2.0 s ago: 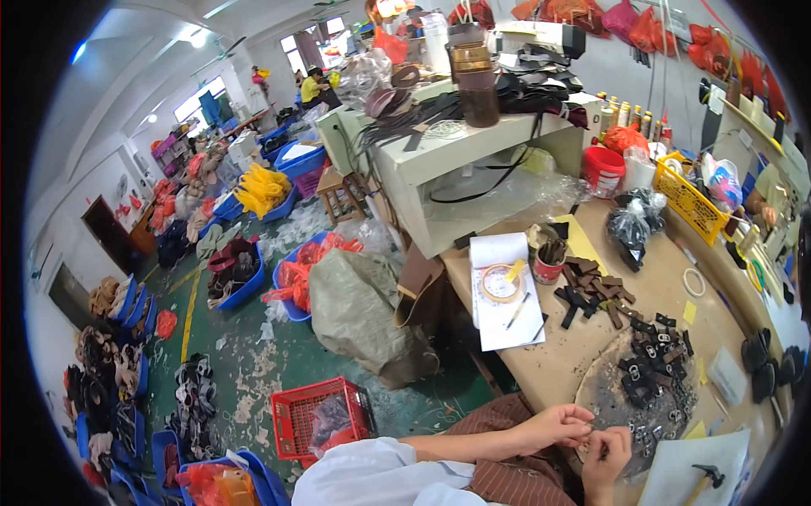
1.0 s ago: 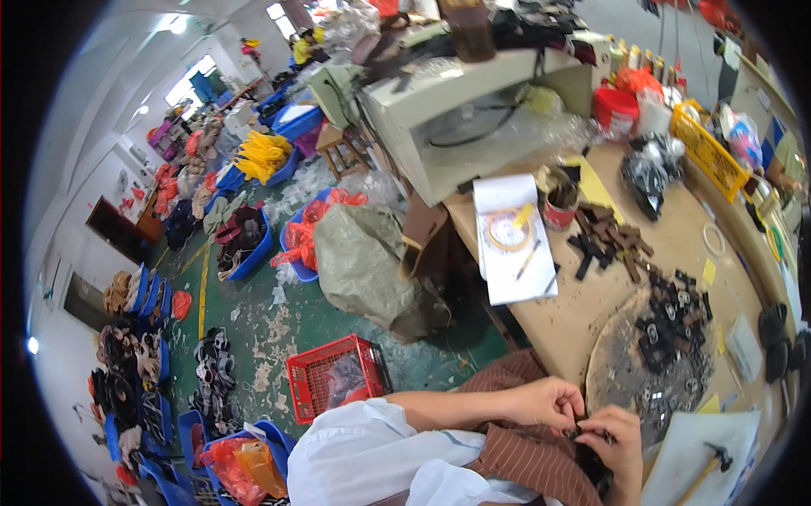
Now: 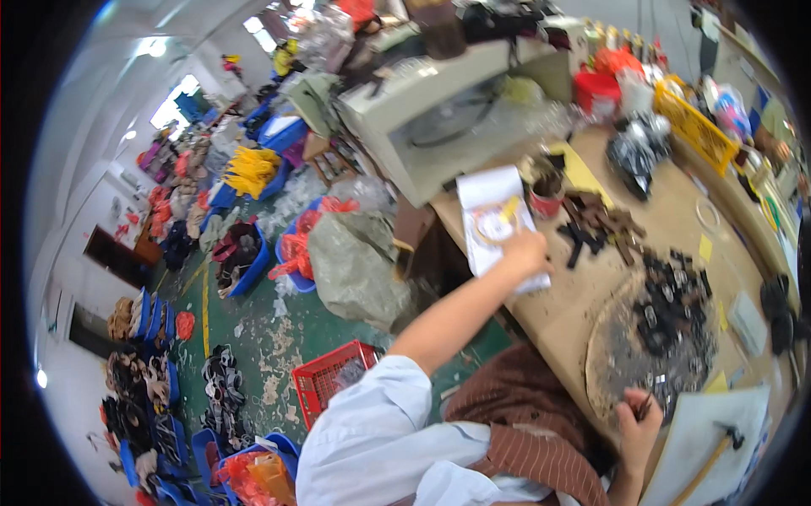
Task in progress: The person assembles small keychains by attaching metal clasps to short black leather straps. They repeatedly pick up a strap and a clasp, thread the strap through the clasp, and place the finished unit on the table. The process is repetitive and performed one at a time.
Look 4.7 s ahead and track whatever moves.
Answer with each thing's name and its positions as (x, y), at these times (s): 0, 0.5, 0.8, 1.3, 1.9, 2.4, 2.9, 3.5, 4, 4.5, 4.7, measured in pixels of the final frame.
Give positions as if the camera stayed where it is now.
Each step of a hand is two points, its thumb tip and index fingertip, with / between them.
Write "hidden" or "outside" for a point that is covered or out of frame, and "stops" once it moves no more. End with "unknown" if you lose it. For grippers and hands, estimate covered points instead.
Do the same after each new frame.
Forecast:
thread snips: (644, 407) (628, 399) (622, 395) (647, 378) hidden hidden hidden (626, 373) (638, 391) (650, 399) (647, 388)
black leather strap: hidden hidden (583, 327) (584, 333) (581, 305) (588, 313) (618, 325) (609, 341) (602, 339) (607, 343) (612, 351)
left hand: (551, 273)/(538, 254) (572, 260)/(570, 256) (585, 316)/(587, 314) (586, 328)/(591, 326) (585, 305)/(590, 304) (607, 310)/(613, 308) (616, 325)/(620, 325) (607, 345)/(607, 347) (599, 338)/(608, 337) (604, 341)/(614, 332) (606, 350)/(619, 339)
right hand: (621, 408)/(630, 395) (613, 390)/(615, 379) (612, 391)/(614, 380) (636, 371)/(637, 361) (742, 220)/(748, 160) unknown

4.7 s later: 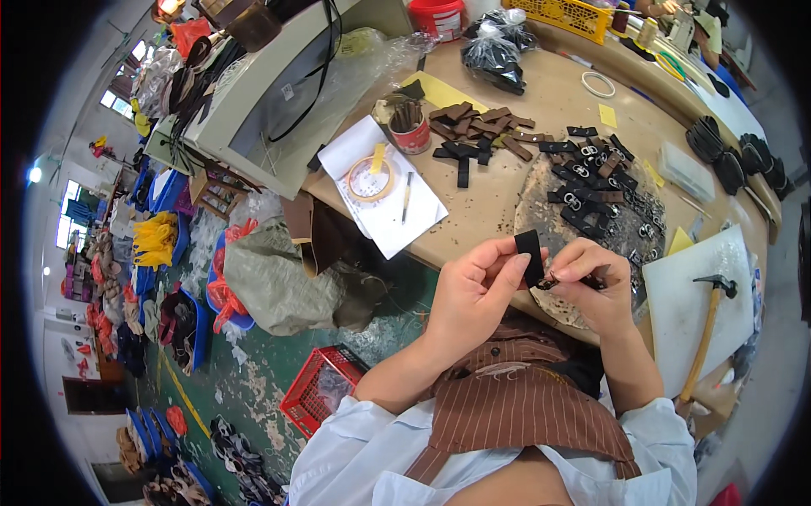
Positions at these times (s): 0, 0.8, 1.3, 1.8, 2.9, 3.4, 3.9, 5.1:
thread snips: (592, 281) (587, 281) (576, 271) (580, 264) (627, 301) (547, 279) (567, 279) (575, 279)
black leather strap: (530, 258) (539, 274) (538, 277) (535, 278) (532, 265) (546, 259) (537, 251) (549, 276)
left hand: (522, 261)/(533, 243) (526, 288)/(535, 267) (527, 292)/(526, 250) (532, 290)/(530, 266) (517, 271)/(528, 251) (523, 269)/(534, 248) (517, 260)/(525, 240) (533, 277)/(544, 264)
right hand: (552, 292)/(560, 281) (546, 293)/(553, 282) (540, 286)/(536, 269) (552, 272)/(550, 269) (600, 284)/(586, 268) (542, 289)/(551, 280) (557, 286)/(569, 289) (560, 281)/(573, 288)

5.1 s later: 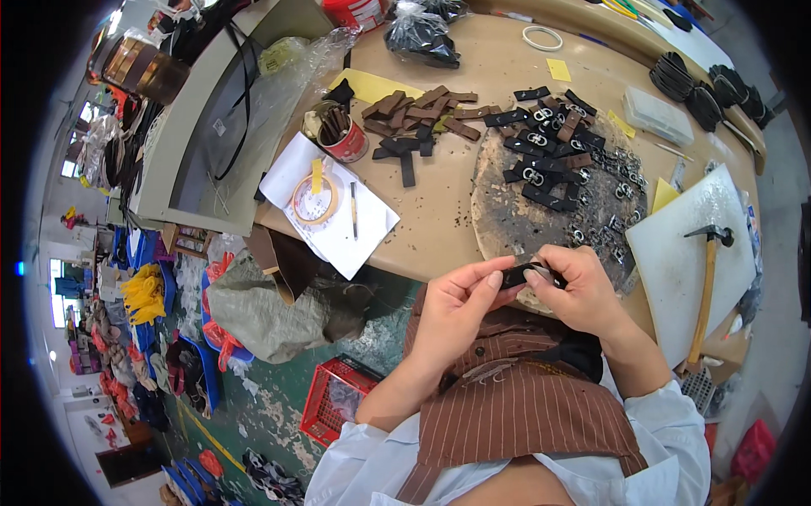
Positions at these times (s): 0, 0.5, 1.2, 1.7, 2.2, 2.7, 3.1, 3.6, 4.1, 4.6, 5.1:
thread snips: (547, 272) (630, 255) (604, 218) (601, 286) (589, 297) (596, 306) (596, 283) (582, 260) (595, 267) (599, 267) (595, 275)
black leather strap: (517, 275) (563, 201) hidden hidden hidden hidden hidden hidden hidden hidden hidden
black leather strap: (408, 171) (408, 171) (408, 171) (408, 171) (408, 171) (408, 171) (408, 171) (439, 187) (482, 212) (536, 247) (543, 272)
metal clasp: hidden (578, 234) (578, 234) (553, 279) (551, 270) (542, 322) (556, 289) (558, 284) (560, 277) (551, 272) (547, 286)
left hand: (499, 279)/(509, 260) (555, 204)/(554, 191) (547, 244)/(551, 225) (544, 279)/(548, 271) (548, 279)/(549, 260) (540, 315)/(534, 255) (530, 277)/(527, 254) (418, 172)/(404, 166) (477, 209)/(485, 198) (522, 252)/(531, 227) (528, 273)/(539, 254)
right hand: (529, 279)/(546, 283) (618, 259)/(613, 249) (586, 221)/(588, 211) (561, 294)/(562, 270) (555, 287)/(571, 279) (564, 323)/(555, 308) (571, 286)/(575, 284) (567, 267)/(568, 267) (565, 283)/(564, 266) (561, 278)/(567, 262) (550, 292)/(556, 275)

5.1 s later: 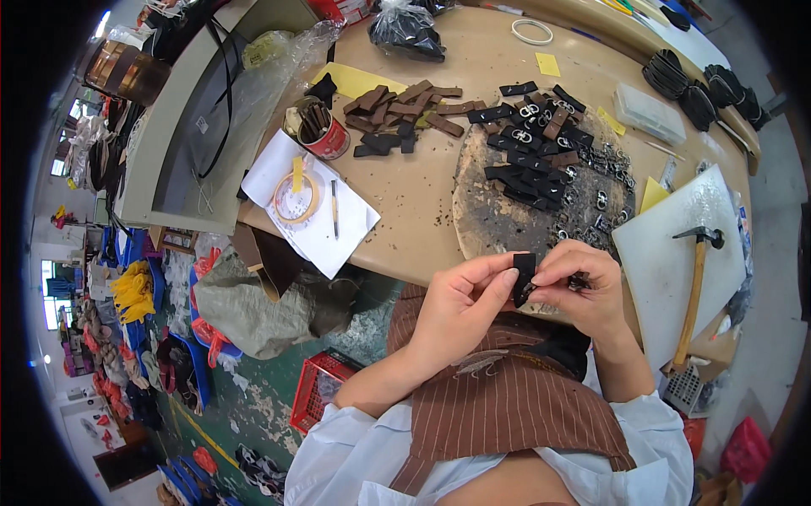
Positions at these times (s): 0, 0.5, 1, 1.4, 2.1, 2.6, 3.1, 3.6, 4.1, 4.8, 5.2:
thread snips: (578, 281) (573, 281) (573, 271) (567, 266) (570, 277) (545, 278) (520, 279) (554, 275) (547, 264) (547, 262) (547, 292)
black leather strap: (523, 277) (524, 278) (526, 281) (519, 274) (524, 278) (512, 260) (521, 261) (515, 255) (518, 256) (525, 276) (517, 289)
left hand: (509, 277)/(520, 257) (517, 292)/(522, 268) (519, 297)/(515, 280) (513, 291)/(510, 272) (498, 275)/(516, 268) (489, 269)/(496, 239) (495, 276)/(503, 242) (492, 266)/(496, 235) (498, 274)/(504, 240) (504, 285)/(511, 248) (510, 296)/(517, 274)
right hand: (530, 296)/(537, 280) (529, 297)/(537, 282) (537, 288)/(533, 273) (539, 272)/(538, 264) (537, 282)/(532, 272) (550, 298)/(545, 278) (516, 294)/(526, 285) (541, 285)/(554, 271) (539, 276)/(555, 267) (534, 278)/(540, 286) (534, 294)/(542, 292)

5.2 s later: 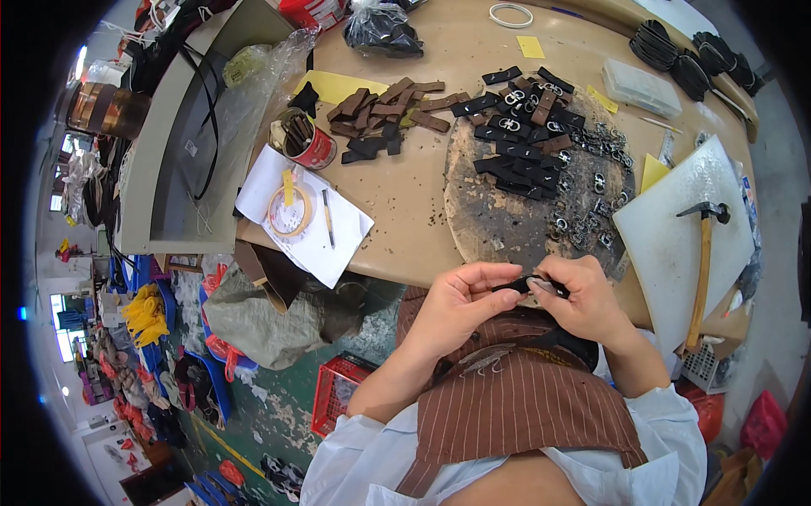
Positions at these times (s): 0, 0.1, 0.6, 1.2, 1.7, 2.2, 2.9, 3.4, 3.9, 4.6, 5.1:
thread snips: (547, 286) (550, 285) (567, 243) (586, 252) (603, 252) (603, 268) (579, 299) (569, 308) (574, 288) (595, 265) (611, 279)
black leather strap: (516, 286) (515, 287) (511, 161) hidden hidden hidden hidden hidden hidden hidden hidden
metal clasp: hidden hidden hidden hidden hidden hidden (536, 301) (536, 291) (527, 302) (559, 272) (569, 294)
pile of brown and black leather straps: (384, 115) (384, 115) (384, 115) (370, 126) (371, 173) (411, 191) (394, 190) stops
left hand: (510, 292)/(516, 268) (513, 293)/(516, 270) (514, 159)/(508, 135) (420, 117)/(418, 106) (430, 172)/(418, 152) (421, 141)/(409, 131) (527, 303)/(537, 287) (523, 298)/(528, 276) (522, 305)/(512, 237) (417, 185)/(413, 167) (506, 226)/(507, 214)
right hand: (534, 289)/(543, 286) (534, 289)/(542, 287) (577, 247)/(577, 215) (582, 242)/(578, 230) (585, 242)/(585, 237) (582, 264)/(583, 260) (543, 313)/(538, 288) (537, 297)/(548, 293) (541, 311)/(530, 287) (575, 261)/(573, 263) (569, 294)/(569, 265)

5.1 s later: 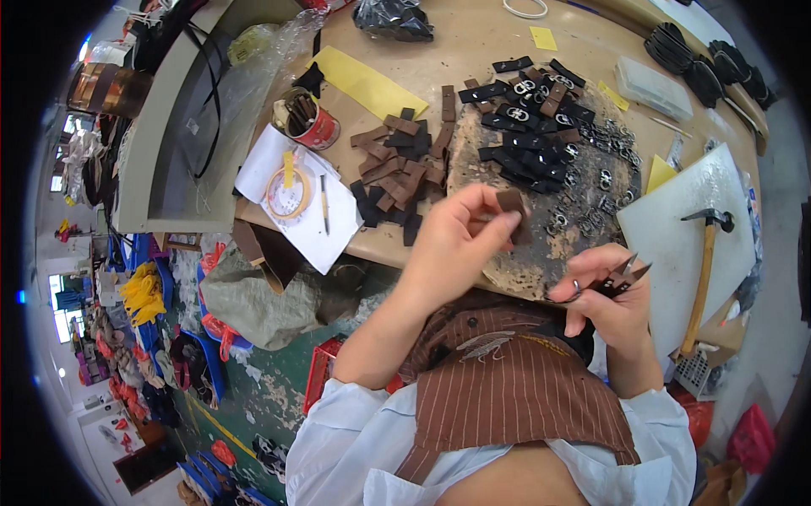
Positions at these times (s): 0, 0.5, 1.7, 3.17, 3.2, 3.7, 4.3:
thread snips: (616, 281) (613, 277) (589, 239) (554, 279) (553, 278) (560, 261) (568, 241)
metal clasp: (572, 292) (549, 280) (545, 248) hidden hidden hidden hidden
brown leather strap: (514, 216) (543, 253) (554, 242) (535, 242) (539, 238) (545, 240) (537, 234)
left hand: (511, 216)/(513, 204) (530, 263)/(536, 229) (520, 255)/(521, 231) (509, 251)/(515, 216) (511, 252)/(516, 217) (517, 261)/(524, 231) (514, 252)/(521, 224)
right hand: (572, 292)/(574, 262) (558, 283)/(565, 270) (560, 242)/(550, 229) (542, 289)/(553, 265) (538, 289)/(552, 264) (537, 276)/(547, 285) (559, 259)/(579, 249)

